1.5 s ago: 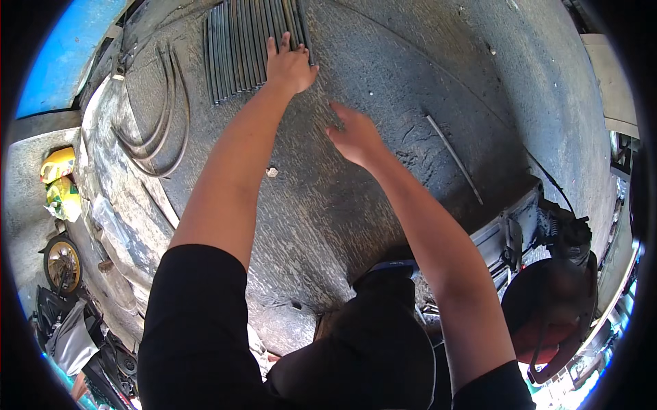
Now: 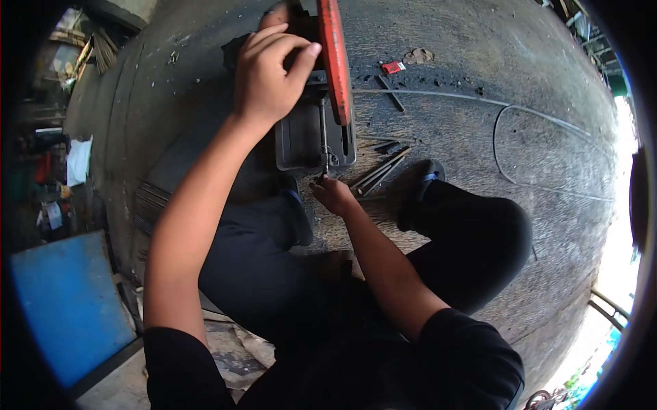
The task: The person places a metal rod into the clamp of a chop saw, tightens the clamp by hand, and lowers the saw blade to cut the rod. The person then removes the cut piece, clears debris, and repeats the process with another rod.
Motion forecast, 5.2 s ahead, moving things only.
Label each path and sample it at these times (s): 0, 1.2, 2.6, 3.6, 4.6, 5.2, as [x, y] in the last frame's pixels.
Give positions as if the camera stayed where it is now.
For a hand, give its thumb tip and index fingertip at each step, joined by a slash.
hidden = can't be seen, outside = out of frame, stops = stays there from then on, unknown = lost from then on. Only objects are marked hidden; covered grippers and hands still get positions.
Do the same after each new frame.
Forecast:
left hand: [315, 49]/[304, 42] outside outside [261, 5]/outside stops
right hand: [317, 184]/[314, 182] [327, 180]/[320, 181] [321, 172]/[320, 173] [318, 176]/[319, 175] [330, 177]/[331, 173] [330, 182]/[322, 184]

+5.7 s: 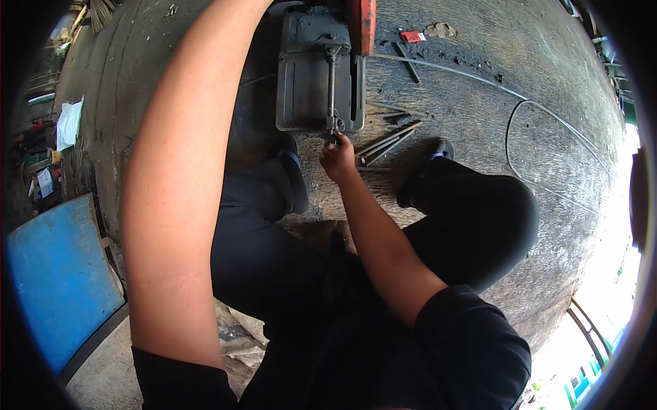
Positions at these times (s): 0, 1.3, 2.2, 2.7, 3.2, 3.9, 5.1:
left hand: outside [332, 143]/[337, 143] [344, 145]/[338, 142] [331, 139]/[339, 144] [325, 139]/[330, 142] [333, 137]/[334, 139] [306, 141]/[307, 144]
right hand: [347, 134]/[337, 137] [335, 88]/[341, 97] [332, 95]/[339, 97] [330, 95]/[340, 96] [340, 96]/[336, 96] [341, 98]/[339, 95] [344, 140]/[338, 139]

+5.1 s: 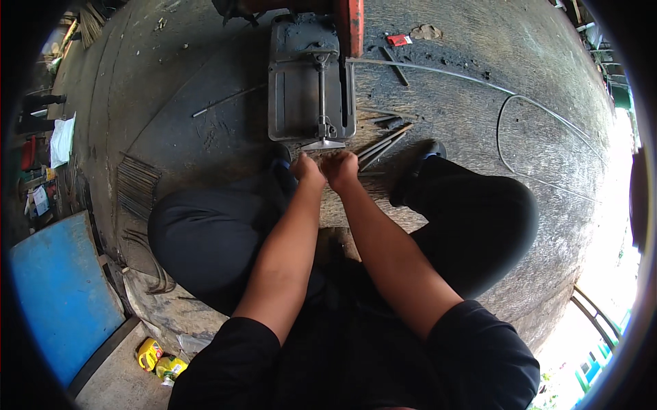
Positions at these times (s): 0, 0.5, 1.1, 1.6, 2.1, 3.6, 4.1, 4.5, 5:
left hand: [300, 153]/[301, 156] outside outside outside outside outside stops
right hand: [337, 150]/[331, 149] [328, 159]/[324, 158] [327, 156]/[331, 152] [337, 155]/[331, 158] [288, 176]/[295, 183] [343, 145]/[339, 148] [303, 173]/[313, 173] [340, 145]/[340, 149] [295, 185]/[298, 184]

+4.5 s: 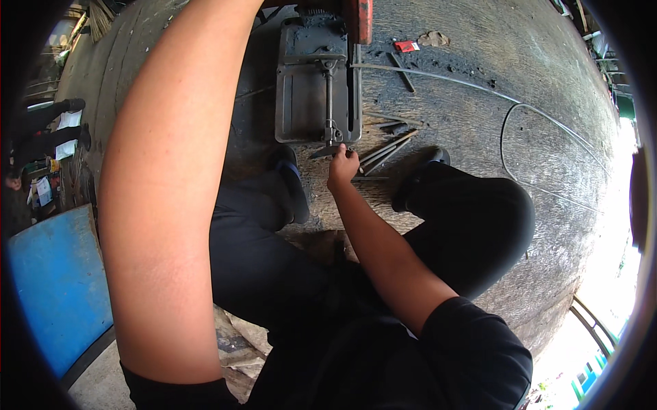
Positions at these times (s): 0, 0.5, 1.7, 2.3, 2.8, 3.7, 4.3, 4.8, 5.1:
long bent metal rod: [501, 96] [501, 96] [501, 96] [501, 96] [501, 96] [501, 96] [506, 91] [496, 93] [491, 87]
right hand: [341, 145]/[341, 150] [295, 186]/[298, 184] [336, 152]/[339, 152] [281, 183]/[286, 185] [341, 150]/[343, 152] [353, 147]/[348, 149] [424, 69]/[423, 69] [462, 78]/[458, 83] [448, 79]/[444, 78]

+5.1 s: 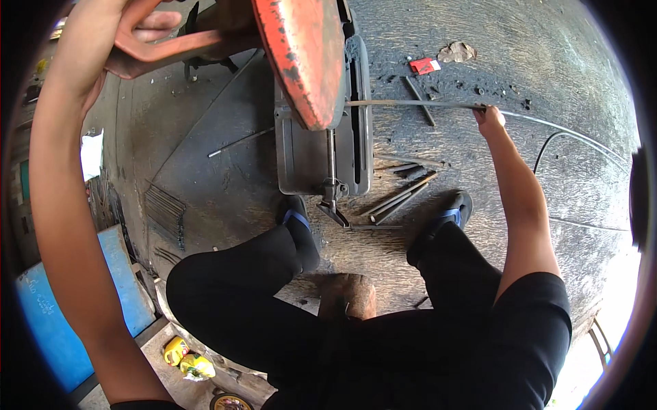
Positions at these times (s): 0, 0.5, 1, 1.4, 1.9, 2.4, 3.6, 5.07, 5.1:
long bent metal rod: [534, 120] [499, 114] [502, 114] [516, 116] stops
short straight metal rod: [242, 140] [242, 140] [242, 140] [242, 140] [242, 140] [235, 143] [282, 120] [310, 112] [310, 112]
left hand: outside outside outside outside [209, 53]/[198, 6] [261, 145]/[264, 146] [276, 114]/[281, 118] [302, 109]/[303, 112] [302, 109]/[303, 112]
right hand: [486, 104]/[481, 103] [419, 101]/[415, 103] [429, 99]/[424, 102] [338, 160]/[347, 167] [262, 139]/[271, 133] [272, 137]/[272, 136] [370, 133]/[370, 130] [380, 134]/[382, 131] [380, 135]/[381, 131]

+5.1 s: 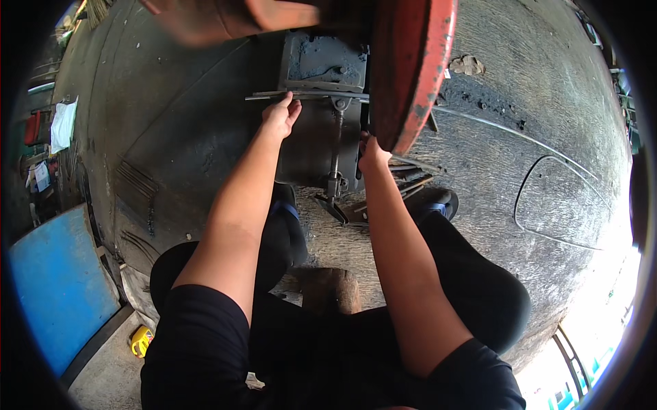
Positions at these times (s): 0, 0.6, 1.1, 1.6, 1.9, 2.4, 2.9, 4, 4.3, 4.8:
right hand: [371, 129]/[371, 126] [430, 102]/[425, 102] [410, 91]/[404, 90] [420, 104]/[411, 98] [417, 100]/[406, 93] [423, 105]/[415, 99] [418, 105]/[419, 102] stops

